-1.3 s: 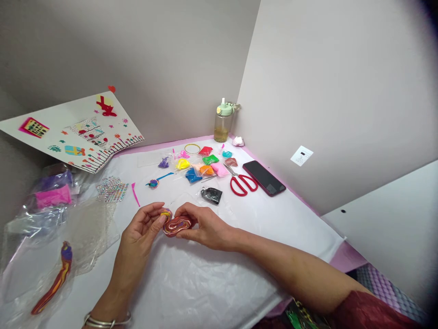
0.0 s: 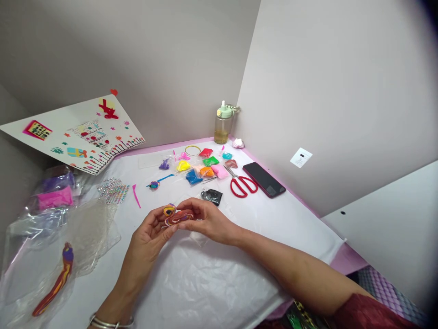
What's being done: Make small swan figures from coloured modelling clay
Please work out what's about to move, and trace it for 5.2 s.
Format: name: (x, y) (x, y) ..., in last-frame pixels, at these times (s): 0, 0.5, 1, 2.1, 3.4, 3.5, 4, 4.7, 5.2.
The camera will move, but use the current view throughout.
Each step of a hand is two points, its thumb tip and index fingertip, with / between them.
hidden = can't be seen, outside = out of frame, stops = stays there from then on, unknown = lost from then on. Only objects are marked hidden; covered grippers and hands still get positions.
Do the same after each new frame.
bag of orange clay: (206, 172) (206, 172) (206, 172) (206, 172) (206, 172) (206, 172) (202, 173) (180, 206) (172, 205)
left hand: (178, 221)/(171, 207) (182, 223)/(176, 211) (180, 221)/(172, 210) (177, 220)/(173, 211) (182, 225)/(172, 209) (182, 226)/(171, 210) (174, 229)/(165, 210) (170, 219)/(172, 217) (161, 215)/(162, 216)
right hand: (179, 228)/(176, 213) (179, 222)/(180, 219) (179, 226)/(178, 218) (182, 214)/(182, 221) (180, 218)/(182, 220) (181, 222)/(183, 225) (205, 175)/(204, 171) (190, 209)/(180, 199) (181, 213)/(178, 193)

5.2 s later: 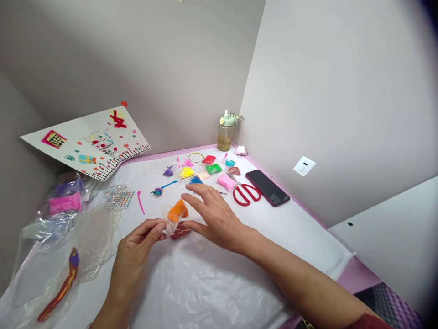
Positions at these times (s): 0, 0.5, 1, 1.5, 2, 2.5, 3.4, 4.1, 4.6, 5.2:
bag of orange clay: (177, 213) (186, 213) (187, 214) (178, 216) (178, 218) (183, 217) (184, 227) (182, 230) (216, 187) (221, 187)
small orange clay beak piece: hidden hidden hidden hidden hidden hidden hidden (173, 236) (164, 225) (151, 221)
left hand: (164, 222)/(166, 223) (186, 240)/(183, 240) (180, 234)/(178, 232) (170, 232)/(168, 233) (183, 234)/(181, 243) (180, 232)/(181, 237) (174, 234)/(169, 241) (179, 233)/(181, 229) (164, 222)/(166, 221) (154, 219)/(158, 217)
right hand: (185, 220)/(182, 201) (179, 237)/(190, 238) (185, 233)/(189, 238) (179, 229)/(189, 228) (182, 244)/(189, 243) (182, 239)/(186, 244) (187, 236)/(172, 218) (182, 235)/(174, 231) (213, 188)/(209, 181) (184, 221)/(187, 210)

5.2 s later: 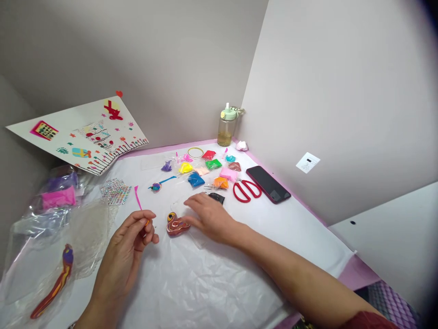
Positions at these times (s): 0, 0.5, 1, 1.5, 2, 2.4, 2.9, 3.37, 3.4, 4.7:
small orange clay beak piece: (147, 219) (151, 216) (151, 222) (147, 215) (154, 216) (155, 219) (155, 223) (161, 222) (163, 221) (167, 221)
left hand: (150, 217)/(154, 215) (152, 215)/(154, 215) (151, 213)/(154, 230) (150, 214)/(147, 214) (156, 217)/(153, 210) (149, 213)/(152, 226) (154, 219)/(157, 225) (159, 222)/(159, 221) (159, 222)/(160, 220) (169, 221)/(175, 225)
right hand: (181, 218)/(185, 207) (181, 226)/(182, 220) (180, 230)/(185, 218) (180, 235)/(183, 222) (182, 228)/(185, 218) (183, 225)/(181, 215) (180, 236)/(177, 224) (180, 236)/(177, 226) (179, 236)/(176, 226) (185, 215)/(180, 216)

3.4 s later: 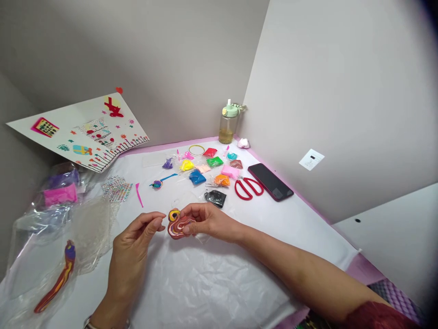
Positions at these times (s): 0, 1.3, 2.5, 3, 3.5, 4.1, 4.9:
marbled clay swan: (178, 227) (183, 218) (164, 221) (172, 231) (182, 233) (182, 234) (182, 239)
blue sculpting tool: (168, 177) (168, 177) (155, 181) (189, 174) (210, 211) (205, 219) (210, 222)
left hand: (160, 218)/(161, 217) (170, 217)/(177, 222) (176, 230)/(179, 217) (178, 230)/(184, 224) (184, 232)/(188, 224) (183, 232)/(187, 232) (181, 238)/(187, 242)
right hand: (181, 233)/(178, 222) (186, 212)/(181, 213) (161, 186)/(162, 182) (185, 181)/(184, 183) (202, 216)/(198, 221) (198, 223)/(193, 228) (201, 229)/(194, 231)

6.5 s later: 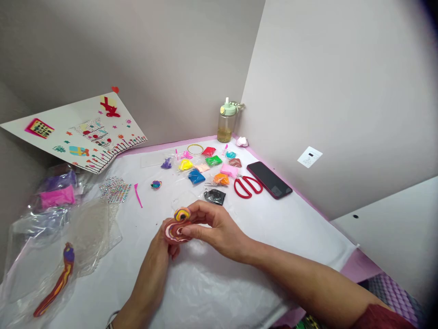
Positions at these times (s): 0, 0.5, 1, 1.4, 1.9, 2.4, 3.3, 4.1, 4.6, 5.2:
marbled clay swan: (176, 229) (184, 240) (183, 241) (184, 236) stops
small orange clay beak piece: hidden hidden hidden (158, 217) (159, 214) (169, 222) stops
left hand: (172, 221)/(182, 230) (174, 224)/(174, 215) (163, 218)/(171, 211) (156, 220)/(156, 209) (162, 217)/(158, 209) (168, 223)/(161, 209) (169, 225)/(168, 217) (170, 226)/(172, 219) stops
right hand: (179, 233)/(181, 221) (186, 232)/(177, 221) (184, 236)/(177, 226) (185, 229)/(179, 219) stops

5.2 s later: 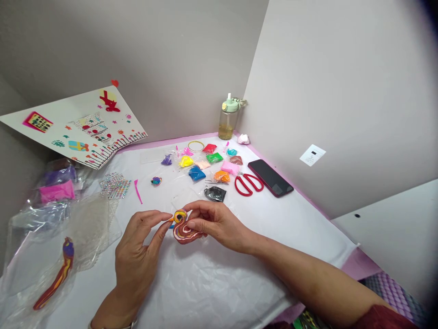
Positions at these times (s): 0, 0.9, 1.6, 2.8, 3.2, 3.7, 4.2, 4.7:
marbled clay swan: (184, 230) (173, 213) (176, 217) stops
left hand: (169, 221)/(172, 216) (163, 213)/(163, 207) (168, 215)/(168, 206) (168, 215)/(167, 205) (170, 217)/(169, 207) stops
right hand: (184, 224)/(180, 215) (189, 219)/(185, 202) (193, 216)/(189, 213) (195, 216)/(191, 215) (195, 214)/(193, 215) (196, 216)/(193, 216) (198, 214)/(193, 215) (199, 213)/(194, 212)

